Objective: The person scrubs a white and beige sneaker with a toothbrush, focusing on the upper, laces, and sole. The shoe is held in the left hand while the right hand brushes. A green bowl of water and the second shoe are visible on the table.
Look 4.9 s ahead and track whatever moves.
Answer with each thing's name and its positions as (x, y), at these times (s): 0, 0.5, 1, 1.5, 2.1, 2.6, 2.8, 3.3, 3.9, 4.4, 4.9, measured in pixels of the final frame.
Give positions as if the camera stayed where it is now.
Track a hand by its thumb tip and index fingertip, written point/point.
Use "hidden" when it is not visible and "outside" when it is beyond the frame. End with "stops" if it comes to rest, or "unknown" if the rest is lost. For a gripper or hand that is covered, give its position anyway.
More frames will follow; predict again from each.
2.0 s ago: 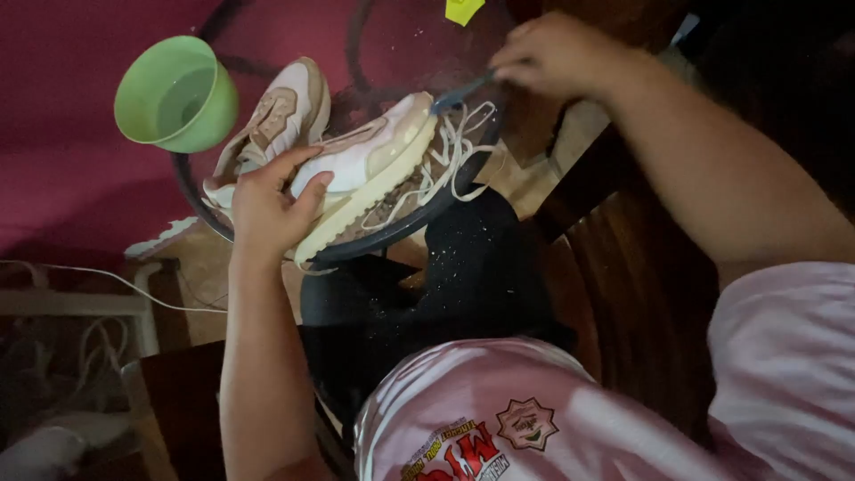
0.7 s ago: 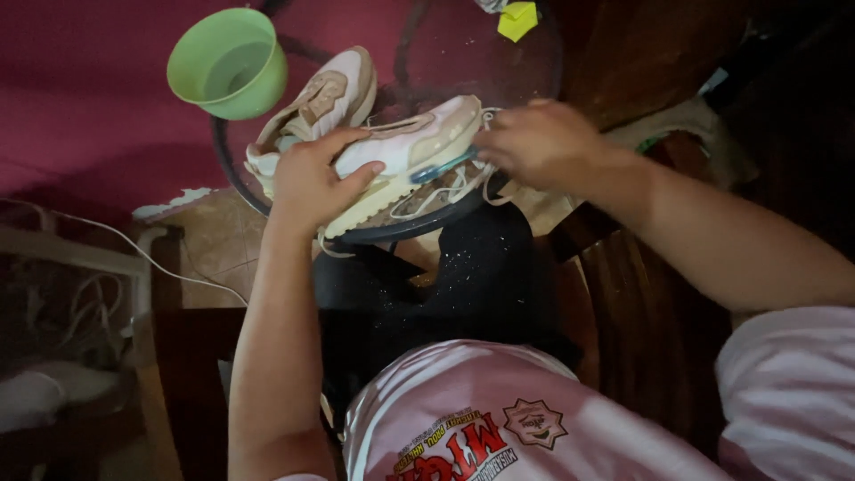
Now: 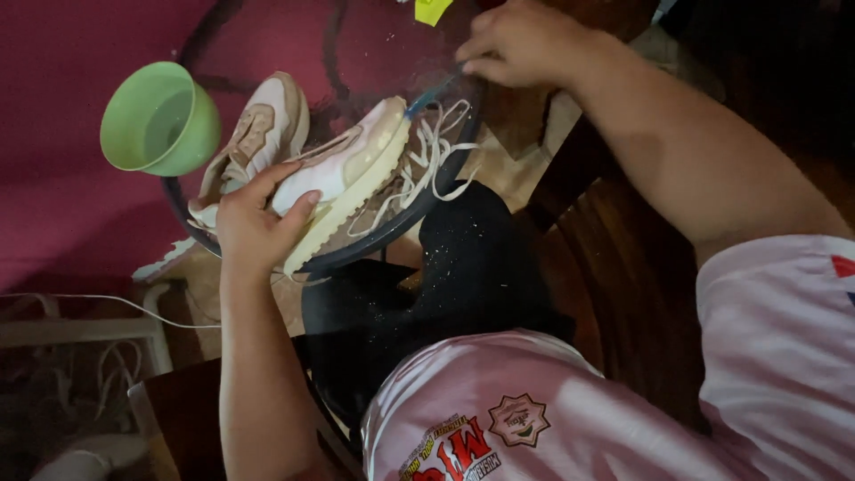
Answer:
blue toothbrush: (442, 87) (450, 71) (443, 74) (427, 113) (426, 126) (424, 117) (384, 168) (411, 126) (428, 112) (444, 107) (448, 79)
right hand: (468, 69)/(457, 56) (471, 57)/(461, 49) (465, 61)/(458, 55) (453, 99)/(442, 91) (454, 114)/(440, 104) (457, 104)/(447, 99) (409, 148)/(420, 145) (443, 116)/(439, 106) (458, 96)/(452, 87) (467, 92)/(457, 83) (471, 66)/(460, 58)

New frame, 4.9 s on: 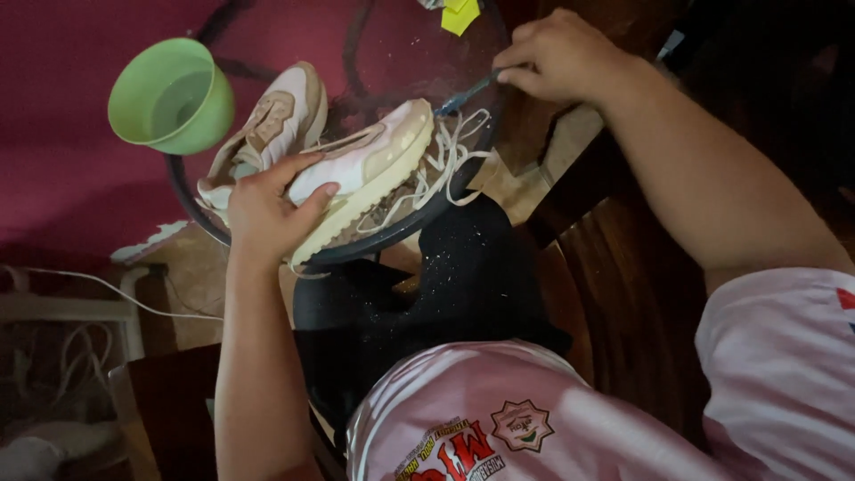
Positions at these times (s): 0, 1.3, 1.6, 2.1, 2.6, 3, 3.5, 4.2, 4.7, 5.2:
blue toothbrush: (476, 88) (464, 103) (460, 121) (404, 168) (466, 79) (474, 82) (457, 96) (471, 86) (462, 110) (470, 87)
right hand: (500, 78)/(489, 69) (486, 93)/(477, 85) (475, 115)/(467, 107) (431, 154)/(428, 140) (492, 73)/(490, 72) (504, 73)/(503, 75) (484, 92)/(477, 95) (495, 79)/(490, 82) (483, 102)/(474, 97) (492, 80)/(486, 69)

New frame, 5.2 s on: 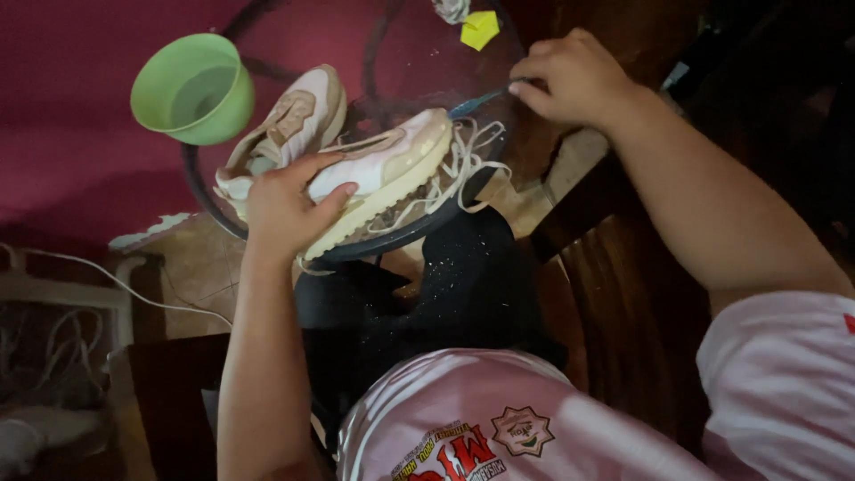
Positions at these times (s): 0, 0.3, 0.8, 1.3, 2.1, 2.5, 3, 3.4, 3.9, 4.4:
blue toothbrush: (489, 98) (414, 175) (427, 174) (467, 131) (440, 126) (451, 126) (484, 89) (483, 93) (485, 113) (480, 97)
right hand: (512, 92)/(505, 82) (439, 162)/(444, 153) (449, 162)/(452, 153) (490, 121)/(482, 115) (472, 121)/(480, 120) (480, 119)/(475, 114) (510, 86)/(507, 83) (512, 88)/(504, 83) (504, 108)/(495, 99) (503, 96)/(496, 91)

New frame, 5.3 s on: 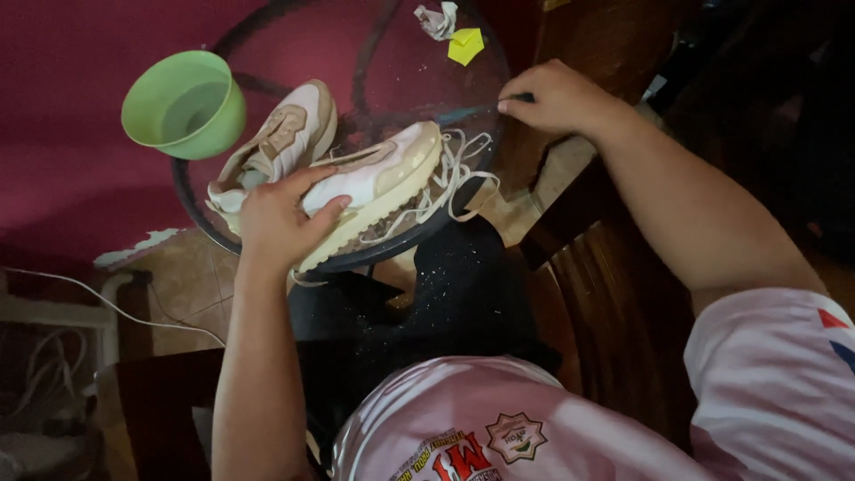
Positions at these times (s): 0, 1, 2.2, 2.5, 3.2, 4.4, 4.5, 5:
white and beige sneaker: (366, 187) (366, 186) (386, 179) (379, 161) (372, 173) (342, 195) (339, 195) (332, 185)
blue toothbrush: (481, 108) (475, 127) (474, 138) (482, 154) (469, 237) (410, 220) (418, 193) (398, 216)
left hand: (345, 198)/(335, 171) (345, 199)/(334, 170) (336, 149)/(334, 136) (324, 82)/(318, 102) (446, 272)/(400, 185) (379, 270)/(349, 236) (368, 268)/(335, 233) (338, 262)/(304, 237)
right hand: (501, 106)/(493, 106) (499, 120)/(491, 112) (484, 164)/(450, 136) (472, 194)/(443, 159) (427, 238)/(405, 200) (444, 205)/(423, 199) (455, 180)/(434, 177) (434, 201)/(408, 192)

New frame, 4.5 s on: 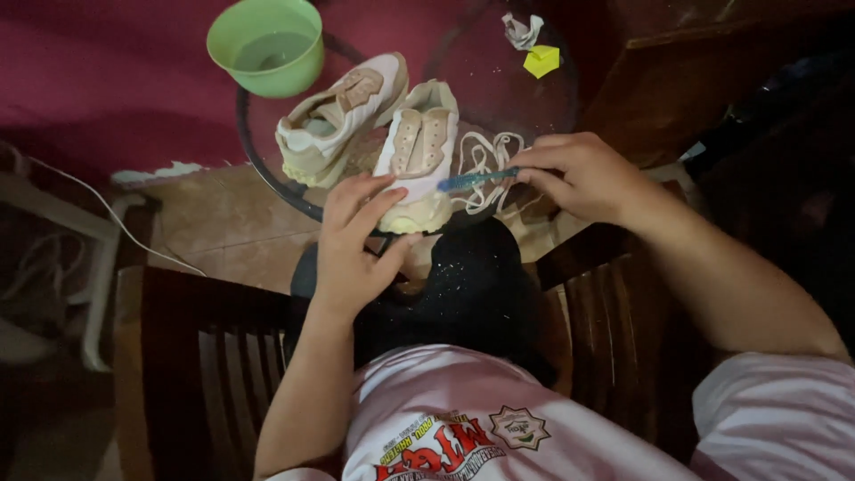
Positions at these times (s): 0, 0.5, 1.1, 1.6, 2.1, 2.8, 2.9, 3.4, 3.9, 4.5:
blue toothbrush: (482, 178) (461, 192) (437, 211) (442, 211) (438, 199) (440, 193) (428, 224) (466, 171) (460, 173) (453, 178)
left hand: (424, 232)/(406, 190) (397, 220)/(373, 188) (386, 231)/(368, 201) (380, 248)/(363, 213) (364, 245)/(360, 208) (379, 260)/(372, 218) (383, 253)/(374, 217) (383, 241)/(364, 217) (367, 231)/(359, 202) (362, 229)/(355, 203)
right hand: (521, 174)/(502, 166) (500, 187)/(476, 173) (476, 204)/(459, 192) (481, 202)/(465, 189) (470, 201)/(450, 188) (482, 199)/(460, 178) (466, 216)/(444, 202) (499, 180)/(483, 169) (491, 181)/(479, 168) (497, 174)/(484, 169)

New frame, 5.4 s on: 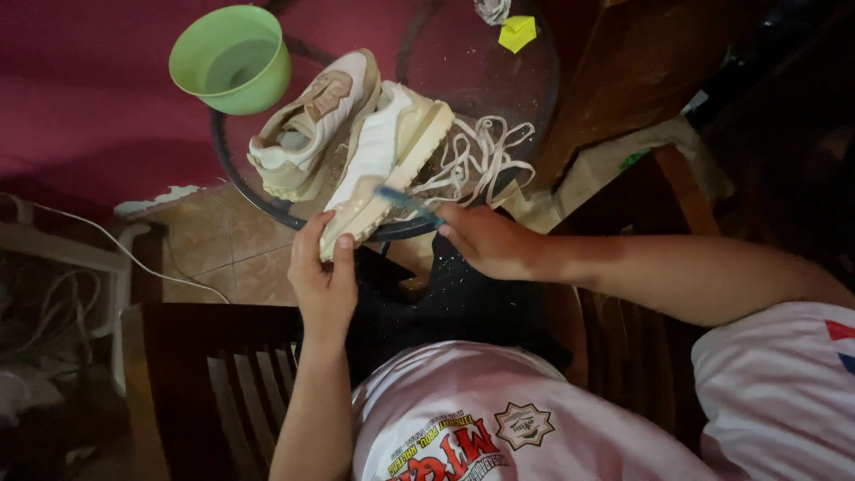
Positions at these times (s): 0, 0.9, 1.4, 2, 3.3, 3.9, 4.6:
white and beige sneaker: (385, 166) (390, 167) (397, 165) (389, 165) (395, 162) (397, 167) (404, 165)
blue toothbrush: (414, 206) (432, 191) (394, 248) (469, 131) (470, 128) (491, 134) (476, 142)
left hand: (343, 236)/(329, 213) (370, 249)/(339, 216) (383, 259)/(351, 220) (355, 245)/(335, 217) (323, 232)/(318, 207) (332, 236)/(331, 211) (345, 234)/(337, 206)
right hand: (444, 232)/(438, 229) (475, 197)/(463, 203) (435, 239)/(417, 237) (505, 149)/(505, 141) (512, 130)/(507, 128) (532, 124)/(513, 119) (512, 134)/(501, 134)

